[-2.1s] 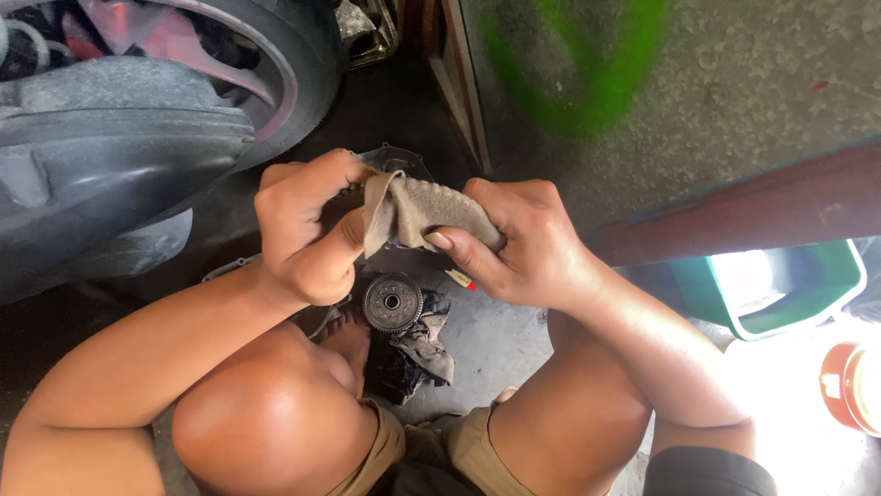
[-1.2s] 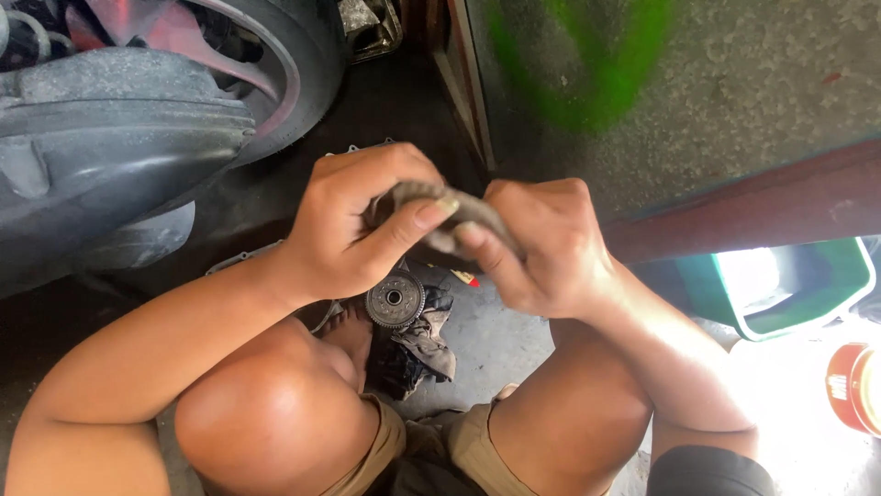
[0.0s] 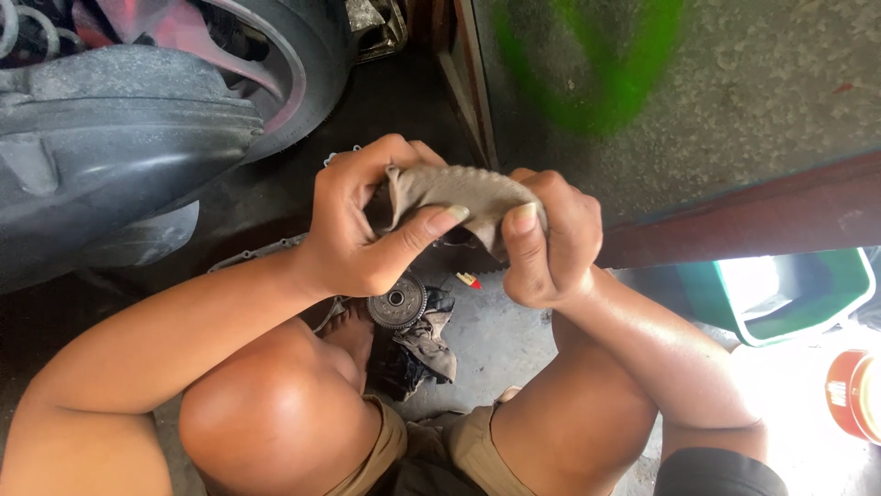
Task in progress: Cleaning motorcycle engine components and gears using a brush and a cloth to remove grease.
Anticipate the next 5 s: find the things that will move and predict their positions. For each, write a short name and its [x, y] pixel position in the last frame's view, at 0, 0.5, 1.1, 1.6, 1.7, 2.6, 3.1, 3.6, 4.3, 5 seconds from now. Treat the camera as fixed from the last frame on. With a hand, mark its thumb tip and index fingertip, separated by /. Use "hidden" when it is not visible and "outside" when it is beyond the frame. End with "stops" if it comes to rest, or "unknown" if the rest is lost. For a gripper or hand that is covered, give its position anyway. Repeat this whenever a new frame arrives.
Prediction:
large toothed metal gear: [447, 231] [445, 250] [446, 257] [444, 243] [440, 234] [441, 233] [437, 229] [431, 235] [431, 258] [437, 259]
beige cleaning cloth: [463, 197] [458, 219] [442, 242] [436, 229] [431, 221] [437, 225] [453, 219] [447, 230] [447, 253] [449, 253]
left hand: [456, 213]/[439, 192] [446, 231]/[416, 215] [439, 244]/[386, 251] [444, 234]/[420, 218] [437, 231]/[413, 211] [439, 238]/[415, 218] [428, 231]/[390, 223] [444, 228]/[399, 232] [429, 248]/[394, 244] [428, 256]/[416, 234]
right hand: [524, 208]/[518, 219] [527, 233]/[510, 235] [513, 266]/[522, 221] [488, 232]/[491, 215] [490, 226]/[494, 206] [482, 230]/[494, 207] [457, 244]/[478, 228] [454, 250]/[465, 242] [441, 274]/[487, 263] [446, 292]/[510, 207]

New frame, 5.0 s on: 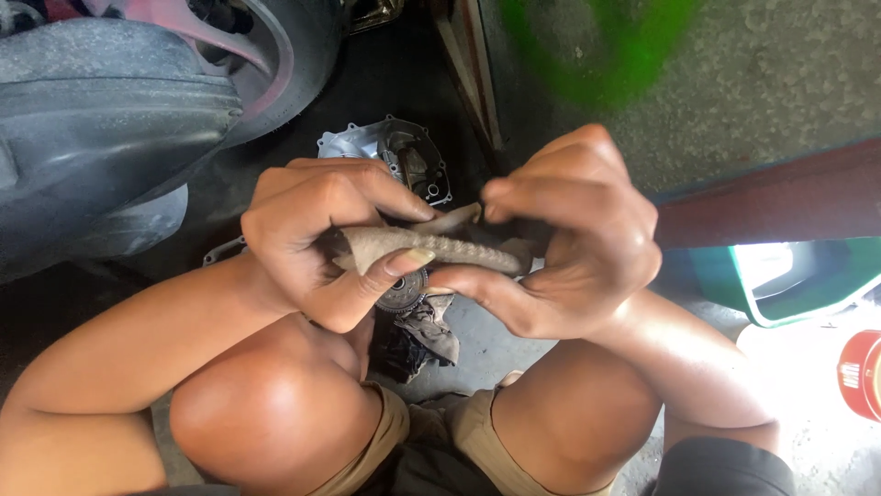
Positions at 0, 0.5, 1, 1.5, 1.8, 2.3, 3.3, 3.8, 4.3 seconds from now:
large toothed metal gear: [424, 255] [426, 248] [419, 242] [411, 228] [421, 235] [428, 233] [422, 225] [423, 226] [427, 195]
beige cleaning cloth: [438, 249] [426, 244] [426, 227] [422, 216] [435, 224] [414, 227] [429, 214] [424, 199] [489, 149]
left hand: [413, 254]/[402, 227] [417, 250]/[374, 237] [406, 222]/[371, 215] [389, 208]/[343, 207] [418, 219]/[391, 208] [438, 228]/[387, 228] [421, 213]/[375, 214] [426, 227]/[403, 176] [455, 226]/[474, 177]
right hand: [435, 291]/[505, 197] [481, 308]/[451, 226] [518, 286]/[478, 221] [537, 262]/[496, 215] [516, 225]/[512, 206] [482, 257]/[443, 210] [450, 228]/[453, 192] [471, 221]/[472, 200] [531, 167]/[526, 146]

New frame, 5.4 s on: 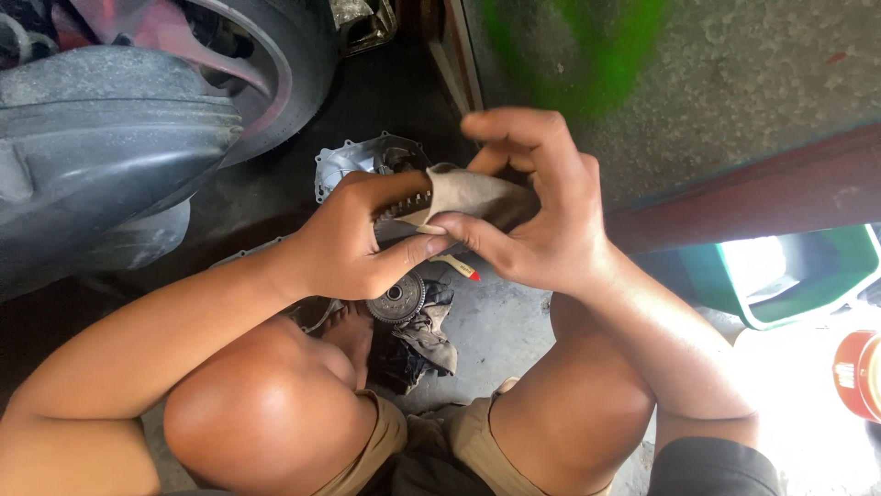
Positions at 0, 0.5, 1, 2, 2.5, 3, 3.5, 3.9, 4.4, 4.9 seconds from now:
large toothed metal gear: [420, 218] [432, 178] [428, 164] [448, 185] [404, 148] [406, 132] [399, 147] [393, 143] [395, 153] [385, 150]
beige cleaning cloth: [475, 197] [487, 144] [492, 142] [502, 94] [397, 118] [372, 187] [379, 148] [387, 143] [393, 136] [396, 135]
left hand: [445, 239]/[440, 225] [452, 202]/[438, 177] [444, 189]/[452, 179] [397, 135]/[412, 140] [329, 96]/[412, 98] [332, 101]/[414, 121] [334, 99]/[405, 83] [337, 100]/[398, 72] [340, 107]/[388, 86] [330, 98]/[397, 72]
right hand: [436, 218]/[476, 131] [484, 158]/[495, 143] [469, 144]/[477, 130] [531, 107]/[498, 89] [378, 260]/[353, 158] [381, 231]/[358, 171] [383, 216]/[390, 99] [383, 198]/[392, 88] [406, 155]/[407, 75] [408, 148]/[420, 68]

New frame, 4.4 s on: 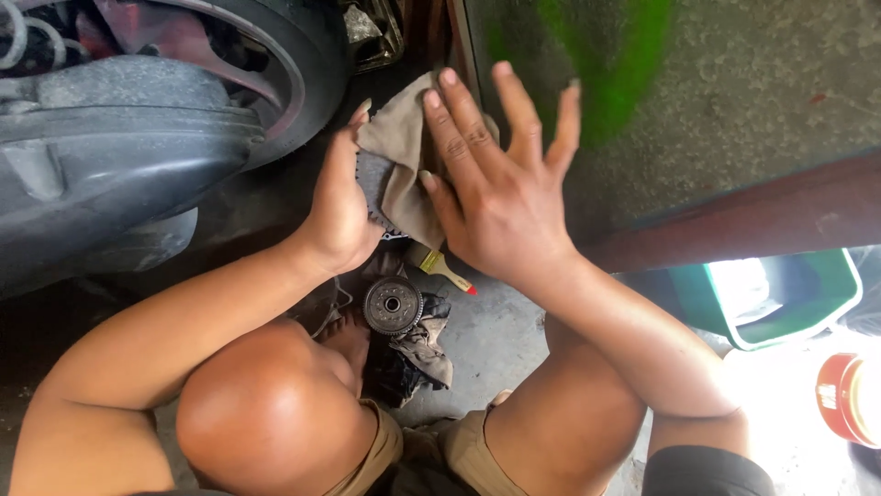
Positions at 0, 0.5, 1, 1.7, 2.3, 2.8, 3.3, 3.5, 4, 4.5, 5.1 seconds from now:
large toothed metal gear: [406, 169] [399, 166] [397, 169] [424, 160] [405, 152] [416, 165] [403, 175] [415, 170] [394, 166] [418, 158] [395, 132]
beige cleaning cloth: [409, 154] [412, 153] [406, 156] [382, 196] [380, 191] [382, 178] [387, 172] [394, 169] [402, 166] [406, 151] [449, 134]
left hand: [356, 124]/[402, 107] [350, 116]/[414, 95] [343, 111]/[397, 92] [328, 111]/[436, 126] [299, 105]/[415, 146] [314, 119]/[351, 87] [320, 119]/[411, 98] [309, 118]/[416, 121] [294, 107]/[357, 85] [361, 130]/[418, 133] [307, 104]/[391, 85]
right hand: [419, 172]/[425, 98] [421, 166]/[438, 92] [414, 173]/[429, 96] [382, 234]/[373, 159] [383, 239]/[365, 184] [371, 258]/[364, 170] [386, 238]/[392, 131] [375, 269]/[360, 176] [418, 197]/[398, 170] [398, 207]/[378, 171] [452, 173]/[440, 143]

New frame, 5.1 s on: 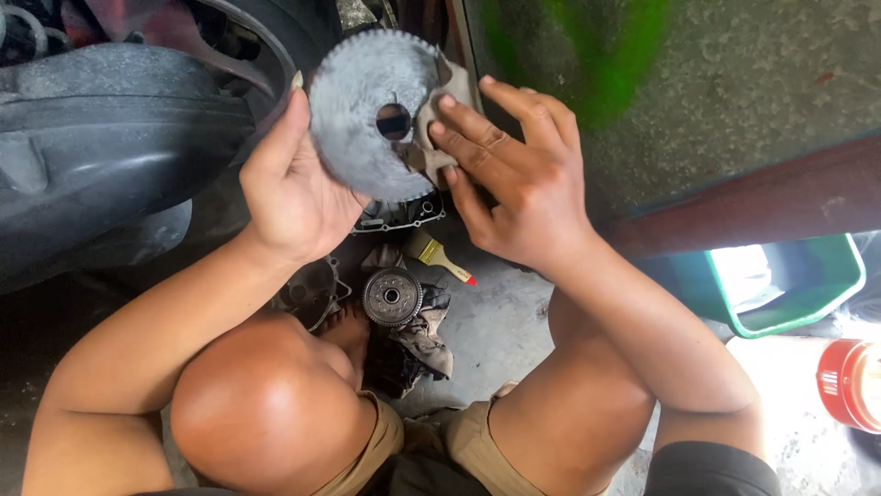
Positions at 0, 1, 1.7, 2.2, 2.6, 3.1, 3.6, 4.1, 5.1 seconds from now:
large toothed metal gear: [388, 120] [376, 120] [371, 111] [371, 119] [372, 127] [361, 121] [360, 124] [372, 132] [389, 151]
beige cleaning cloth: [443, 121] [427, 120] [408, 148] [390, 180] [419, 153] [418, 131] [425, 127] [379, 182] [368, 154]
left hand: [296, 92]/[383, 71] [296, 87]/[362, 52] [279, 83]/[354, 59] [276, 85]/[326, 59] [276, 82]/[364, 62] [269, 78]/[318, 44] [270, 77]/[313, 45] [283, 89]/[303, 66] [291, 89]/[386, 115]
right hand: [448, 162]/[435, 131] [438, 165]/[428, 116] [423, 206]/[399, 179] [399, 240]/[367, 202] [436, 205]/[412, 162] [441, 197]/[412, 147] [445, 176]/[417, 137] [384, 236]/[353, 206] [351, 239]/[328, 169]

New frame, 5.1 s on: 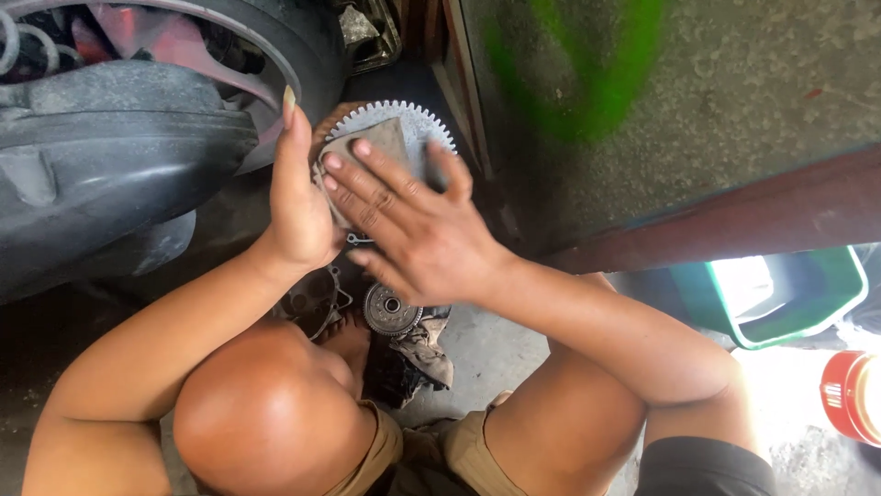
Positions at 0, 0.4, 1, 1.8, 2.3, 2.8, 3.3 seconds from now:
large toothed metal gear: [390, 163] [383, 199] [359, 202] [366, 213] [324, 255] [354, 200] [445, 162]
beige cleaning cloth: [369, 165] [365, 150] [365, 157] [392, 173] [351, 202] [402, 207] [476, 172]
left hand: [294, 103]/[386, 127] [301, 133]/[302, 91] [257, 131]/[367, 134] [285, 135]/[411, 138] [285, 174]/[376, 196] [357, 105]/[431, 113] [400, 112]/[413, 167]
right hand: [351, 249]/[329, 180] [398, 175]/[373, 124] [398, 183]/[382, 127] [409, 202]/[380, 143] [380, 226]/[339, 174] [437, 156]/[441, 167] [550, 126]/[520, 158]

